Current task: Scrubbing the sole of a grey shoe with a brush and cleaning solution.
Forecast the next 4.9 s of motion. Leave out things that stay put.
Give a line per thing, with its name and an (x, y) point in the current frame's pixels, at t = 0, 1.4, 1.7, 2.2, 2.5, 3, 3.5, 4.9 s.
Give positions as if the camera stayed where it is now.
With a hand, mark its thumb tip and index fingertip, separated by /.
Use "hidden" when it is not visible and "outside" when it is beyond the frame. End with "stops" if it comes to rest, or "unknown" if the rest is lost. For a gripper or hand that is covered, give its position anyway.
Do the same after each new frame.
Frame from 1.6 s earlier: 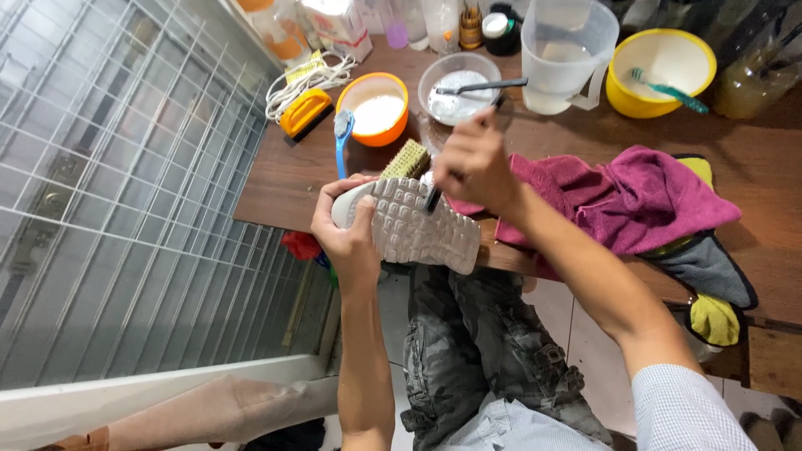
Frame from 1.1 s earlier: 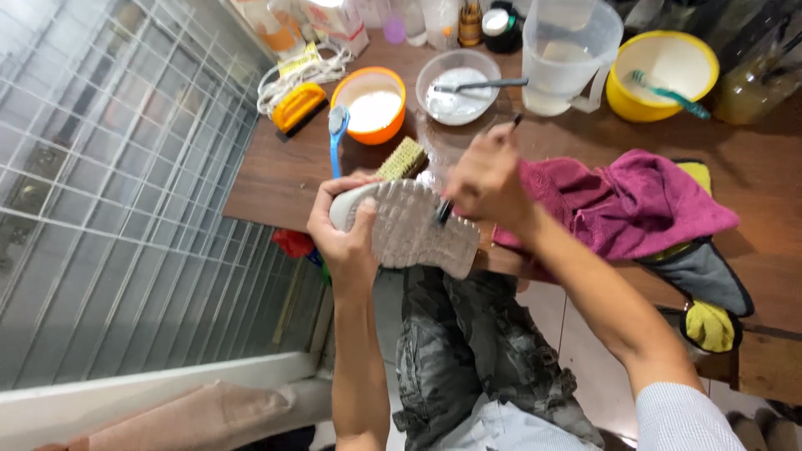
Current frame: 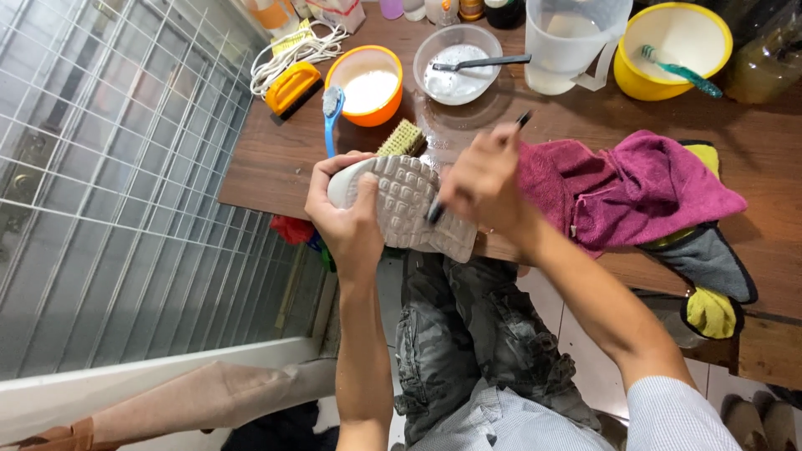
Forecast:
black toothbrush: (477, 169) (461, 199) (486, 165) (477, 176) (485, 157) (482, 166) (468, 199) (508, 147)
right hand: (446, 169)/(460, 189) (429, 211)/(447, 219) (455, 163)/(470, 182) (446, 175)/(463, 187) (454, 160)/(470, 173) (468, 161)/(479, 176) (432, 215)/(451, 221) (481, 147)/(497, 166)

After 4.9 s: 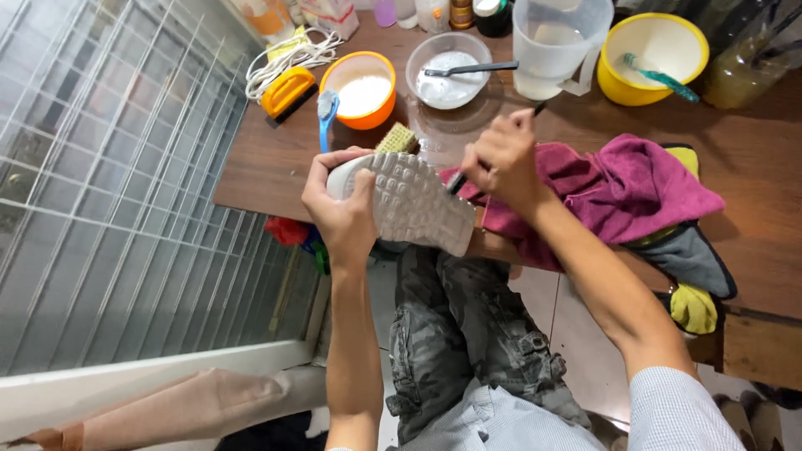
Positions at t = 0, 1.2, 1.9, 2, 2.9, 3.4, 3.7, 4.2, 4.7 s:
grey shoe: (402, 200) (394, 206) (381, 217) (381, 219) (432, 230) (437, 232) (443, 226) (443, 237) (449, 236)
black toothbrush: (496, 148) (507, 142) (477, 79) (475, 74) (460, 252) (478, 218) (457, 252) (457, 249) (465, 236)
left hand: (368, 173)/(363, 161) (354, 183)/(346, 172) (311, 251)/(311, 221) (307, 253)/(319, 221) (450, 276)/(384, 252) (449, 273)/(405, 252) (445, 276)/(409, 254) (454, 282)/(413, 263) (462, 287)/(414, 267)
right hand: (471, 148)/(486, 166) (491, 130)/(498, 154) (461, 90)/(453, 85) (471, 80)/(468, 81) (429, 267)/(445, 267) (442, 220)/(466, 236) (412, 267)/(439, 272) (443, 198)/(461, 214) (437, 234)/(454, 256)

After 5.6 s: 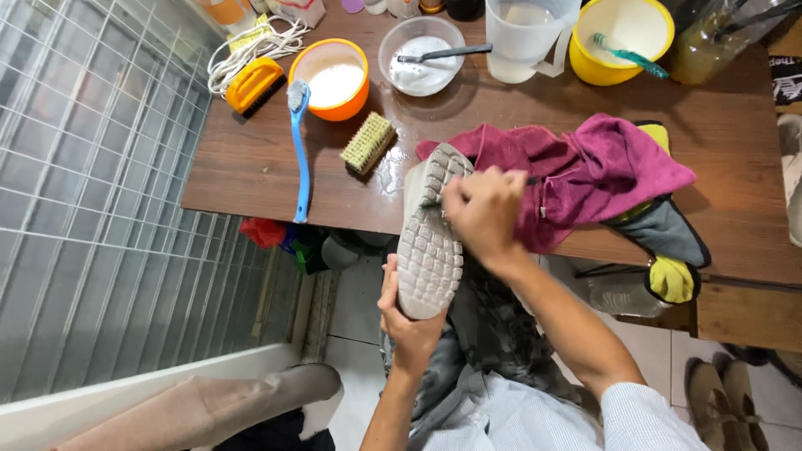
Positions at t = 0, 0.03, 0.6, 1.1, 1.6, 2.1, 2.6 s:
black toothbrush: (480, 192) (486, 188) (470, 206) (491, 175) (463, 201) (462, 197) (466, 190)
left hand: (448, 288)/(395, 277) (448, 289)/(394, 277) (452, 294)/(399, 284) (446, 289)/(388, 272) (459, 288)/(396, 259) stops
right hand: (459, 177)/(459, 209) (463, 172)/(466, 205) (447, 189)/(452, 219) (479, 152)/(482, 198) (440, 192)/(449, 226) (444, 187)/(451, 221) (453, 179)/(456, 215)

